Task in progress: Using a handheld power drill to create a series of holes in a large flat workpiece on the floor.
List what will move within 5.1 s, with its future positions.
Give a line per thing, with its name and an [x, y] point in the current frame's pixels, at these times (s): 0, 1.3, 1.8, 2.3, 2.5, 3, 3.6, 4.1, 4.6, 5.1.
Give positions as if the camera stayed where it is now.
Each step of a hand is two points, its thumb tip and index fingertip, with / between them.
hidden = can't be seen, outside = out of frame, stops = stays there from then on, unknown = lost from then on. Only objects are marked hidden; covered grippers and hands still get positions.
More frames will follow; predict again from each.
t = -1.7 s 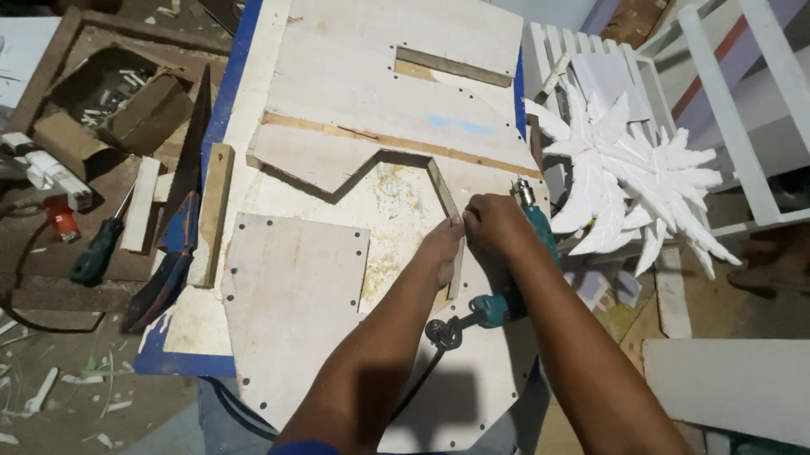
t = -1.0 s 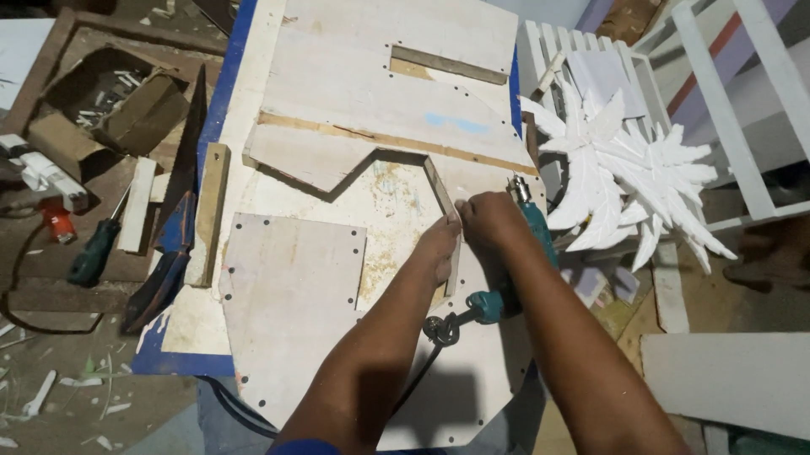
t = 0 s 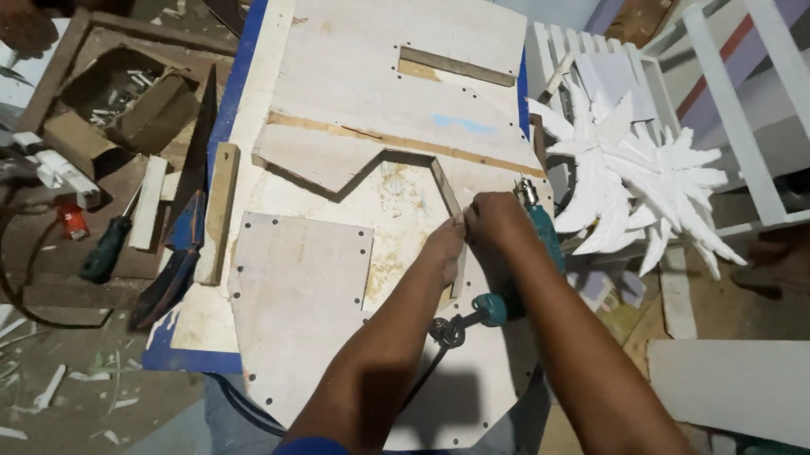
green-handled screwdriver: [113, 236] [113, 236] [106, 247] [96, 262] [366, 306] [543, 246] [544, 220] [542, 212] [536, 196] [540, 195]
left hand: [467, 216]/[460, 217] [453, 221]/[455, 228] [150, 219]/[148, 207] [129, 306]/[104, 270] [378, 281]/[379, 254] [458, 226]/[464, 214] [466, 223]/[468, 218] [466, 222]/[469, 219] [457, 220]/[464, 215] [418, 165]/[424, 169]
right hand: [472, 207]/[477, 216] [538, 288]/[566, 271] [577, 352]/[606, 330] [485, 375]/[483, 358] [418, 353]/[432, 285] [554, 277]/[565, 250] [560, 241]/[553, 214] [569, 228]/[539, 215] [563, 209]/[542, 198] [568, 208]/[544, 192]

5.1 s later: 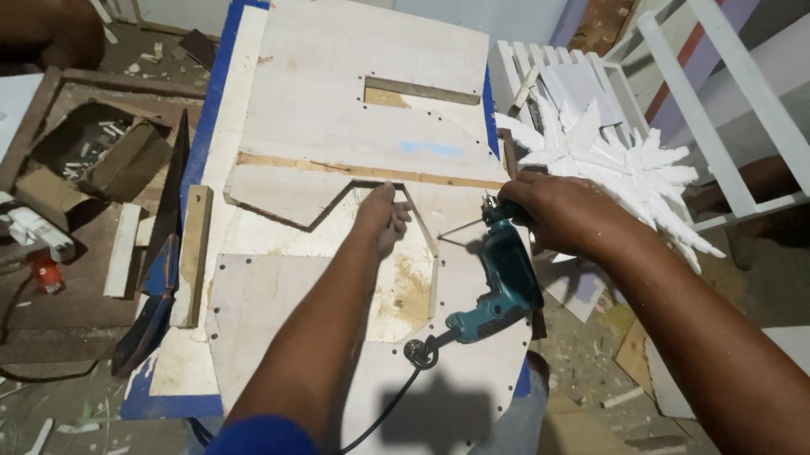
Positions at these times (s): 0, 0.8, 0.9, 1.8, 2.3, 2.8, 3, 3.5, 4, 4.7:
green-handled screwdriver: [499, 214] [496, 209] [494, 209] [487, 202] [487, 205] [485, 208] [484, 204] stops
left hand: [389, 190]/[396, 192] [407, 190]/[406, 193] [407, 189]/[405, 193] [404, 189]/[403, 191] [414, 190]/[404, 192] stops
right hand: [526, 224]/[504, 209] [519, 218]/[503, 203] [514, 216]/[508, 201] [500, 198]/[487, 192] [506, 210]/[490, 199] [490, 198]/[500, 196] [490, 204]/[491, 184] [518, 196]/[500, 179] [505, 200]/[503, 188] [502, 190]/[509, 164]

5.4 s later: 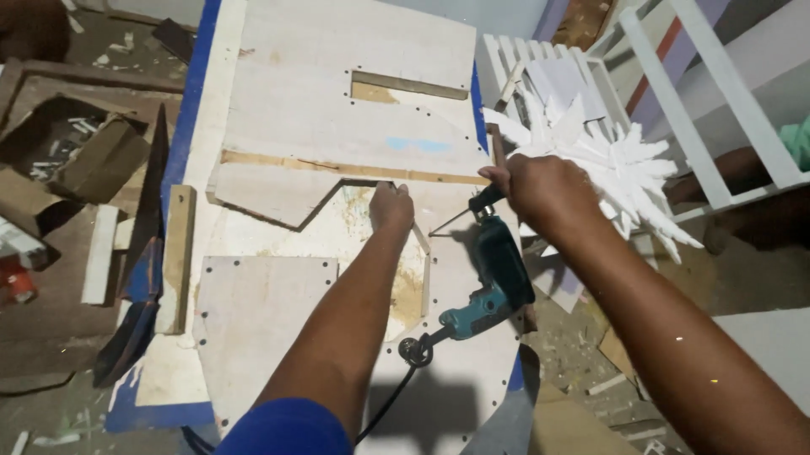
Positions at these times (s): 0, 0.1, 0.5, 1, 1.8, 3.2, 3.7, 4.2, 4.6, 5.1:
right hand: [491, 181]/[512, 193] [489, 184]/[497, 163] [481, 197]/[503, 180] [492, 199]/[491, 173] [488, 191]/[500, 191] [493, 191]/[486, 177] [488, 205]/[484, 187] [492, 187]/[496, 180] [482, 202]/[493, 189] [487, 180]/[506, 182]

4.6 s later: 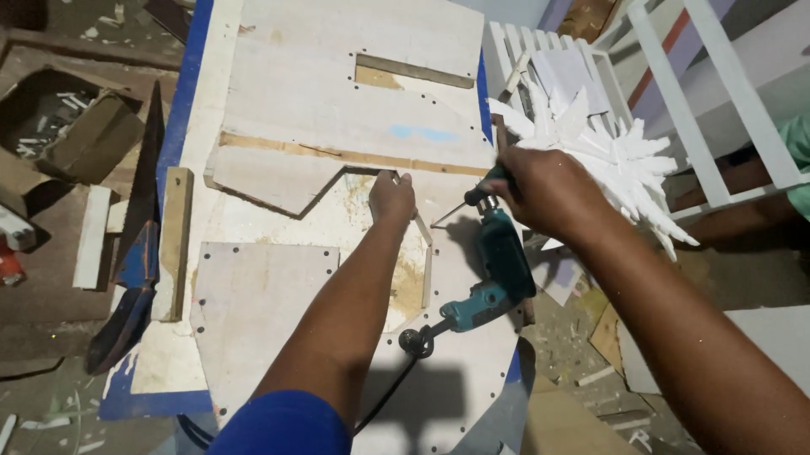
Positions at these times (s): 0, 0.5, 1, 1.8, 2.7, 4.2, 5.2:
right hand: [490, 194]/[501, 181] [496, 172]/[513, 175] [488, 179]/[513, 187] [494, 211]/[498, 206] [452, 196]/[433, 178] [485, 161]/[457, 149] [478, 164]/[471, 164]

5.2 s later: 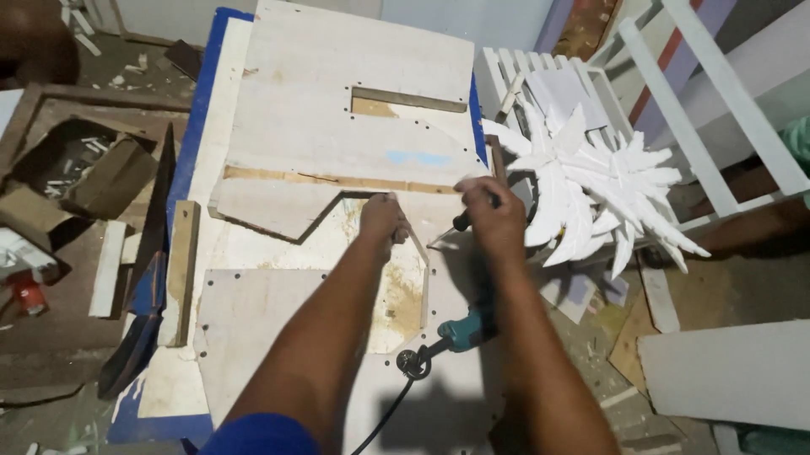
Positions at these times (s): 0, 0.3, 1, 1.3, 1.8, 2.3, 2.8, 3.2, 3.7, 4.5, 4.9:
teal corded power drill: [478, 301] [478, 301] [478, 301] [502, 277] [504, 272] [493, 191] [468, 169] [461, 163] [445, 140] [439, 130] [433, 132]
green-handled screwdriver: [462, 221] [484, 277] [382, 337] stops
left hand: [391, 197]/[399, 203] [377, 195]/[389, 208] [397, 194]/[404, 210] [394, 193]/[403, 203] [399, 187]/[403, 206] [390, 185]/[398, 199] [391, 190]/[388, 203] [385, 187]/[383, 205] [389, 224]/[377, 216] [367, 185]/[382, 198] [365, 185]/[387, 197]
right hand: [465, 182]/[459, 183] [457, 288]/[460, 262] [529, 339]/[548, 330] [497, 320]/[490, 316] [525, 285]/[495, 285] [503, 218]/[530, 178] [487, 197]/[502, 155] [485, 193]/[499, 151] [476, 174]/[470, 129] [464, 164]/[455, 126] [458, 168]/[450, 126]

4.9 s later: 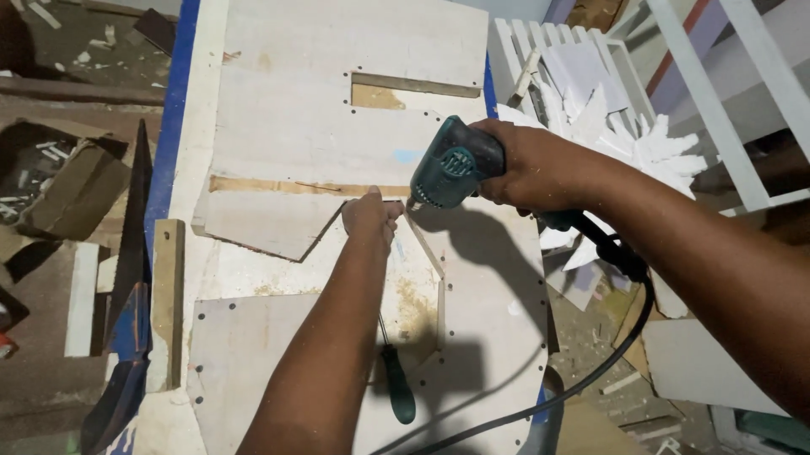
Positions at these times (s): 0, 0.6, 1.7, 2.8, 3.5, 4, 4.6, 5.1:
teal corded power drill: [468, 167] [472, 166] [467, 168] [528, 163] [507, 253] [508, 268] stops
left hand: [370, 194]/[395, 207] [374, 189]/[387, 206] [371, 189]/[400, 206] [375, 189]/[371, 205] [373, 205]/[369, 206] [16, 320]/[13, 313] [43, 216]/[29, 206] [42, 218]/[23, 191]
right hand: [487, 193]/[474, 138] [491, 195]/[479, 137] [488, 188]/[473, 139] [538, 186]/[554, 137] [517, 270]/[500, 267] [538, 341]/[545, 320] [388, 394]/[382, 358] [392, 388]/[384, 363]

